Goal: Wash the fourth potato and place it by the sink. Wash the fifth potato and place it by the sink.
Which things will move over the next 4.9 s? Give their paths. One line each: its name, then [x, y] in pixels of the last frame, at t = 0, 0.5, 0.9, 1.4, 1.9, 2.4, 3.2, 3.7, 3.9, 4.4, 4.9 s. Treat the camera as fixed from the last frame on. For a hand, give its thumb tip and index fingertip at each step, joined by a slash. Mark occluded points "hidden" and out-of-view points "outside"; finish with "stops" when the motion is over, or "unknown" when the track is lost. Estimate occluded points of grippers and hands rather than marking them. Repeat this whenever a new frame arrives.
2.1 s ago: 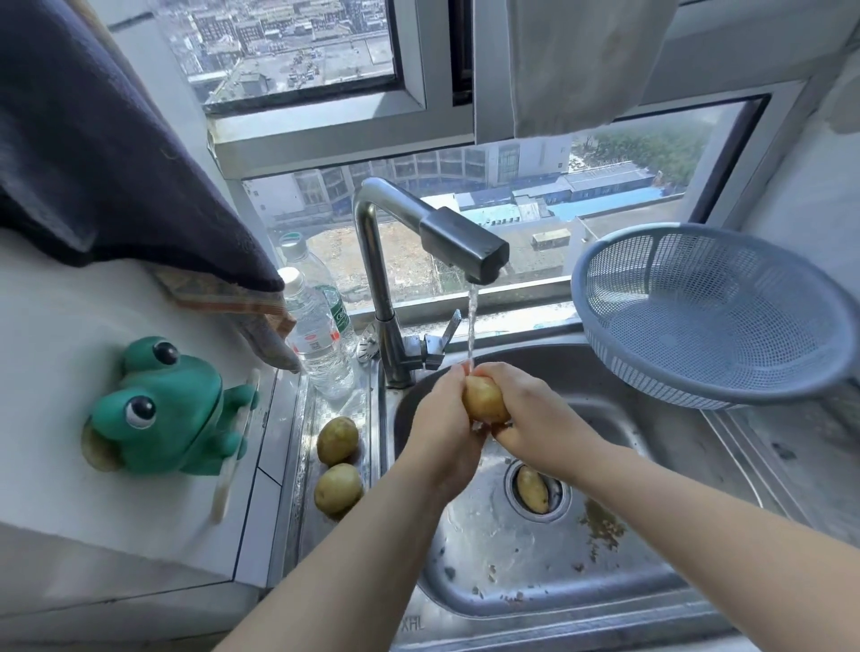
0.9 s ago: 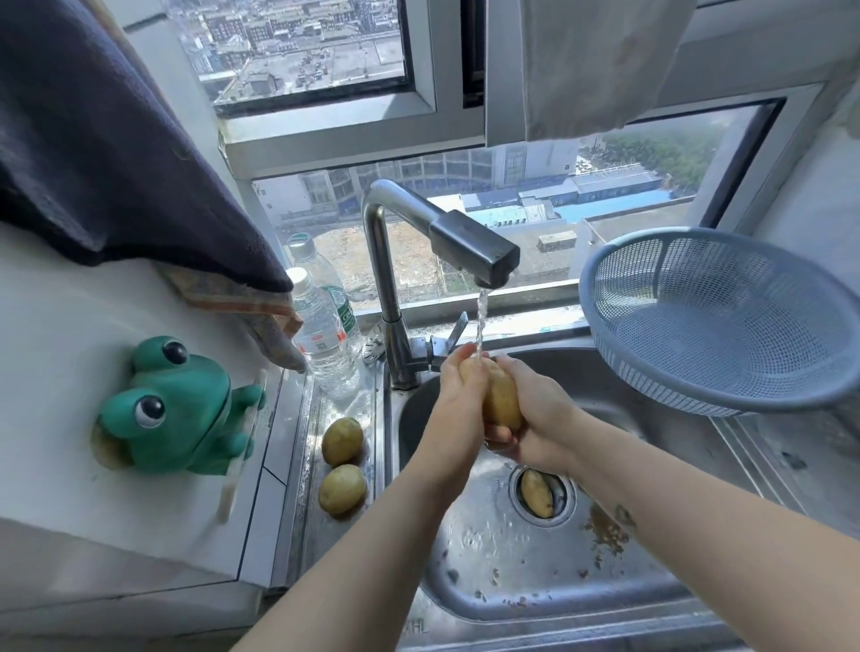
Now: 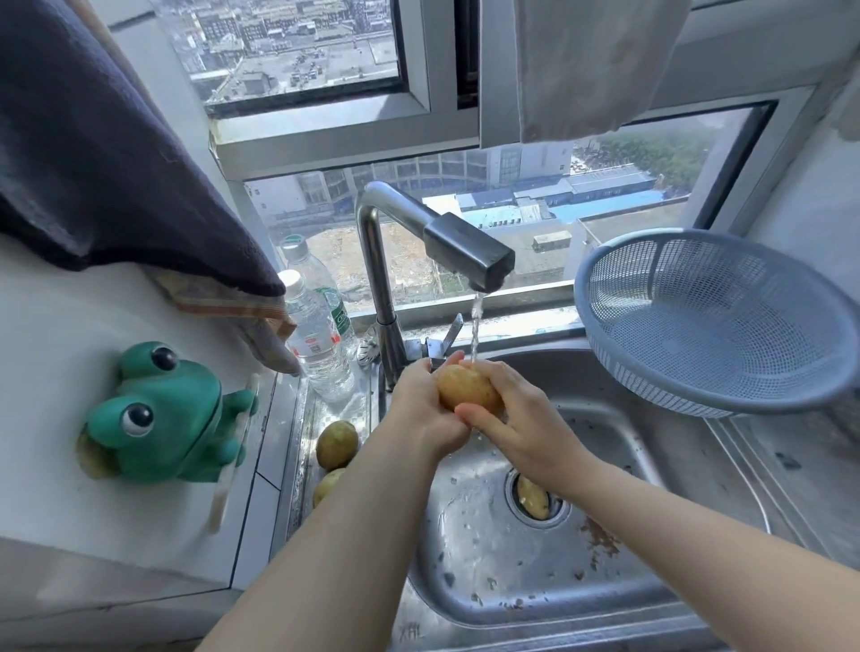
large yellow-brown potato: [466, 389] [456, 378] [488, 382] [481, 453] [423, 510] [358, 535] [345, 544] stops
small oblong yellow potato: [532, 497] [532, 497] [532, 497] [532, 497] [532, 497] [532, 497] [532, 497] [526, 486] [524, 482] [480, 466] [466, 443]
left hand: [435, 358]/[471, 359] [437, 353]/[446, 344] [472, 358]/[480, 369] [456, 432]/[465, 428] [373, 599]/[365, 536] [328, 621]/[326, 572] [507, 533]/[505, 518] [531, 505]/[527, 498] [521, 511]/[518, 505] [465, 440]/[499, 452] [481, 435]/[489, 431]
right hand: [454, 405]/[451, 362] [457, 347]/[419, 371] [485, 341]/[447, 406] [465, 444]/[456, 469] [413, 535]/[409, 489] [360, 565]/[340, 520] [556, 500]/[552, 498] [536, 488]/[542, 476] [522, 488]/[528, 479] [462, 438]/[471, 437] [476, 406]/[459, 421]

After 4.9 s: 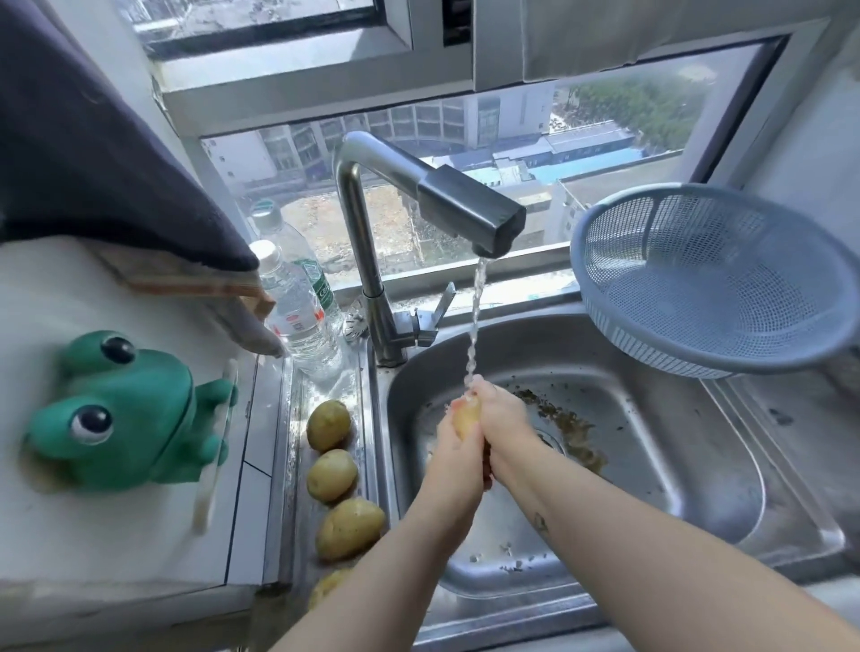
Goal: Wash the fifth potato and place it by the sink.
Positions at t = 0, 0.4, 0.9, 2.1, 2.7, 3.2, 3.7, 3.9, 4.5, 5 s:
left hand: [480, 409]/[489, 404] [462, 390]/[477, 426] [431, 407]/[463, 454] [475, 404]/[475, 441] [444, 400]/[474, 438] [444, 395]/[475, 429] [439, 393]/[471, 432] [456, 387]/[476, 447] [454, 413]/[461, 422] [455, 405]/[468, 431]
right hand: [473, 379]/[456, 396] [460, 395]/[453, 380] [464, 394]/[444, 410] [480, 389]/[449, 399] [459, 387]/[448, 401] [451, 395]/[447, 394] [456, 394]/[449, 393] [473, 383]/[449, 395] [438, 416]/[444, 391] [467, 364]/[436, 386]

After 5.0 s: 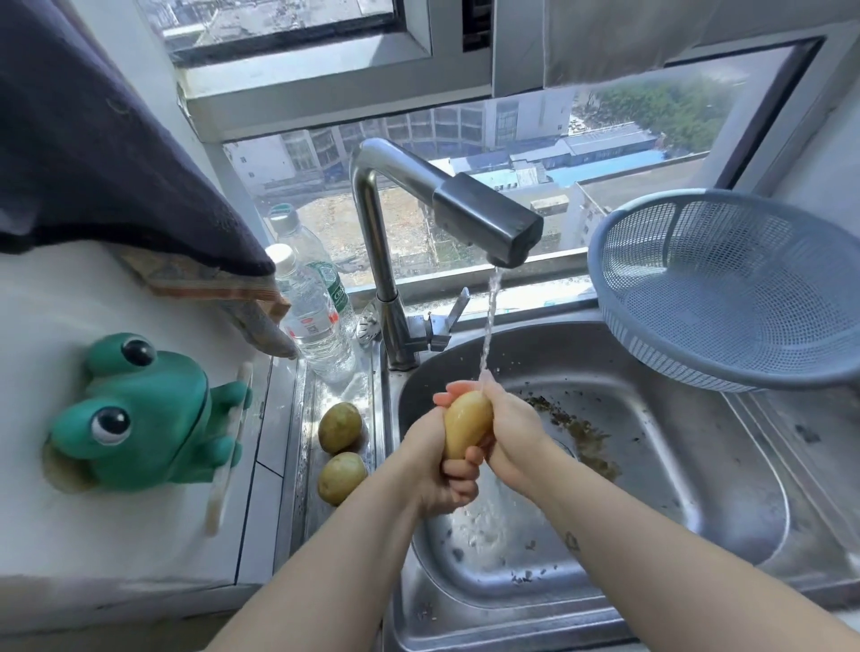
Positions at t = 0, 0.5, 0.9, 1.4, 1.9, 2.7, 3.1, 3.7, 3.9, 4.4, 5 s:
small oblong yellow potato: [466, 422] [469, 427] [489, 414] [490, 422] [494, 407] [483, 407] [501, 423] [487, 414] [496, 410] [484, 410] [483, 421]
left hand: [466, 412]/[479, 440] [474, 424]/[487, 436] [474, 397]/[490, 400] [492, 400]/[483, 389] [465, 371]/[486, 371] [448, 367]/[480, 381] [480, 385]/[512, 393] [455, 373]/[487, 381] [475, 376]/[488, 370] [470, 392]/[477, 379] [450, 352]/[470, 347]
right hand: [479, 371]/[448, 392] [477, 379]/[459, 400] [502, 380]/[473, 394] [487, 445]/[489, 443] [489, 428]/[489, 416] [477, 414]/[472, 391] [481, 456]/[480, 455] [483, 435]/[496, 405] [486, 430]/[496, 405] [514, 442]/[499, 387] [472, 469]/[479, 450]

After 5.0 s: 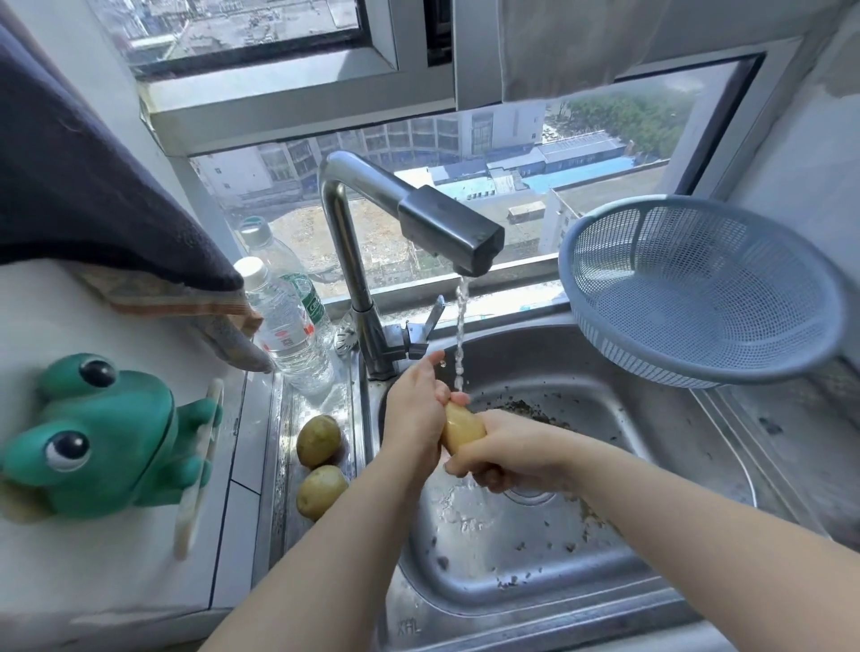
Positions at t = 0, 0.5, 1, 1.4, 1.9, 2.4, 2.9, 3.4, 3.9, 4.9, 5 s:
small oblong yellow potato: [461, 428] [434, 413] [445, 420] [444, 418] [452, 430] [455, 440] [456, 409] [452, 424] [461, 408] [460, 412] [460, 421]
left hand: [427, 360]/[447, 354] [453, 398]/[451, 392] [417, 394]/[442, 392] [420, 406]/[457, 405] [418, 388]/[468, 428] [433, 384]/[474, 445] [420, 357]/[482, 417] [451, 385]/[470, 419] [437, 362]/[483, 397] [437, 364]/[465, 390] [447, 378]/[469, 398]
right hand: [451, 476]/[457, 457] [453, 437]/[455, 413] [439, 436]/[437, 386] [424, 385]/[423, 404] [455, 391]/[426, 391] [440, 395]/[425, 408] [448, 363]/[431, 389] [440, 373]/[424, 388] [454, 350]/[439, 381] [491, 344]/[473, 364] [486, 308]/[466, 325]

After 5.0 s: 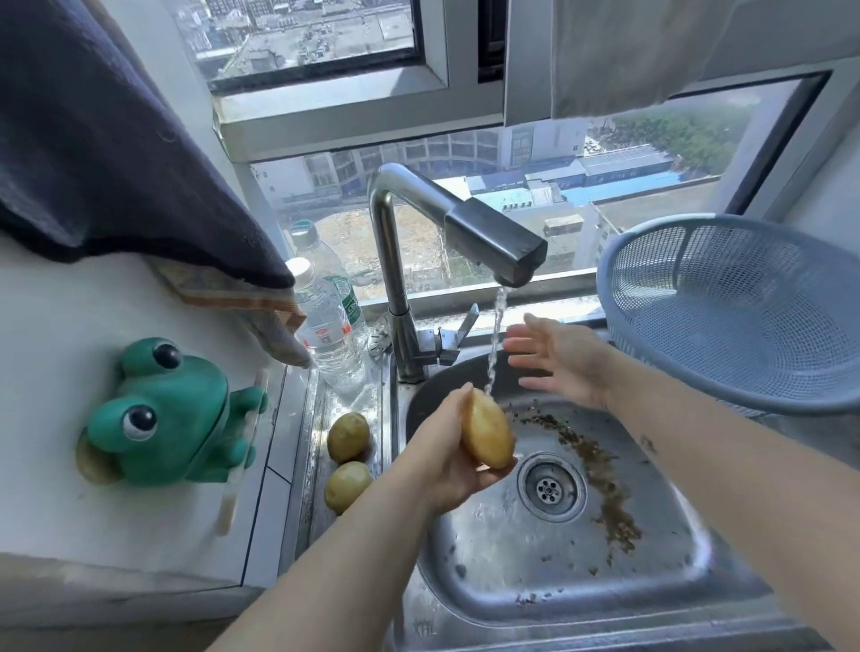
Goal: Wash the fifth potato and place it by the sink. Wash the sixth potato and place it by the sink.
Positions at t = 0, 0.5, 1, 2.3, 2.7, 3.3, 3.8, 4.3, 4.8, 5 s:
small oblong yellow potato: [486, 430] [432, 445] [394, 452] [365, 443] [638, 435] [638, 435] [638, 435] [634, 463] [513, 449] [493, 447]
left hand: [478, 386]/[498, 407] [439, 422]/[445, 432] [389, 421]/[402, 431] [367, 456]/[360, 412] [392, 432]/[392, 393] [421, 452]/[421, 443] [541, 533]/[533, 517] [563, 506]/[558, 495] [466, 465]/[484, 480] [456, 429]/[489, 438]
right hand: [521, 319]/[499, 335] [511, 283]/[477, 313] [448, 385]/[430, 421] [478, 368]/[471, 373] [482, 337]/[459, 322] [528, 351]/[520, 337] [633, 478]/[616, 455] [639, 457]/[628, 451] [513, 435]/[496, 436] [497, 398]/[478, 416]

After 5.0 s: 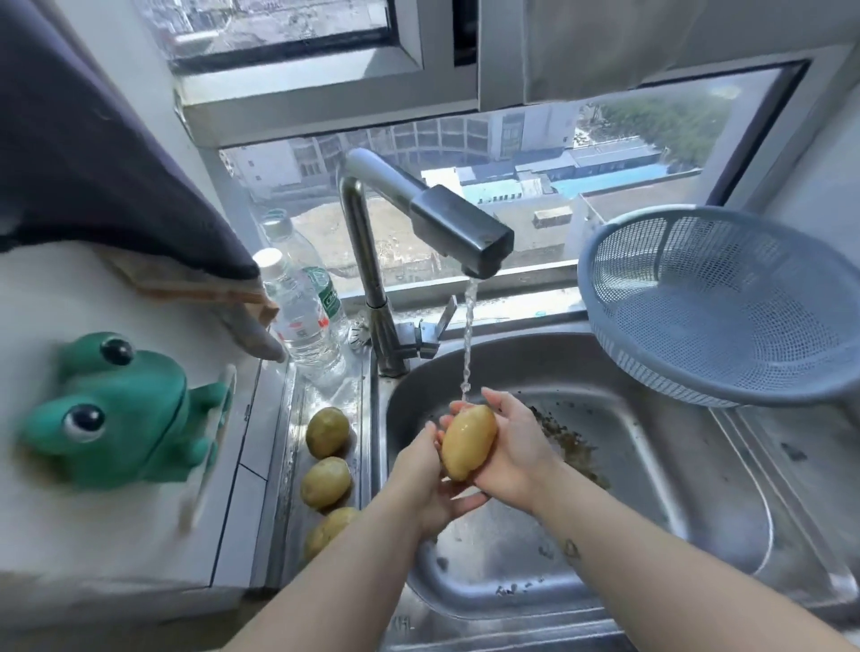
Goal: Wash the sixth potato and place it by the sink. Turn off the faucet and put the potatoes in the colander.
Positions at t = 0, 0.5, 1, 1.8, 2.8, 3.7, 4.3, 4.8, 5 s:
small oblong yellow potato: [468, 441] [474, 418] [452, 402] [332, 507] hidden hidden hidden [319, 512] [317, 515]
left hand: [434, 422]/[467, 431] [481, 386]/[504, 398] [483, 420]/[455, 366] [337, 513]/[349, 458] [366, 485]/[365, 432] [388, 413]/[389, 392] [381, 421]/[382, 398] [339, 519]/[343, 454] [330, 513]/[339, 452]
right hand: [474, 391]/[455, 410] [478, 356]/[450, 383] [451, 391]/[435, 390] [364, 484]/[364, 481] [392, 495]/[380, 490] [475, 255]/[446, 284] [472, 289]/[450, 305] [396, 541]/[388, 509] [345, 549]/[348, 494]

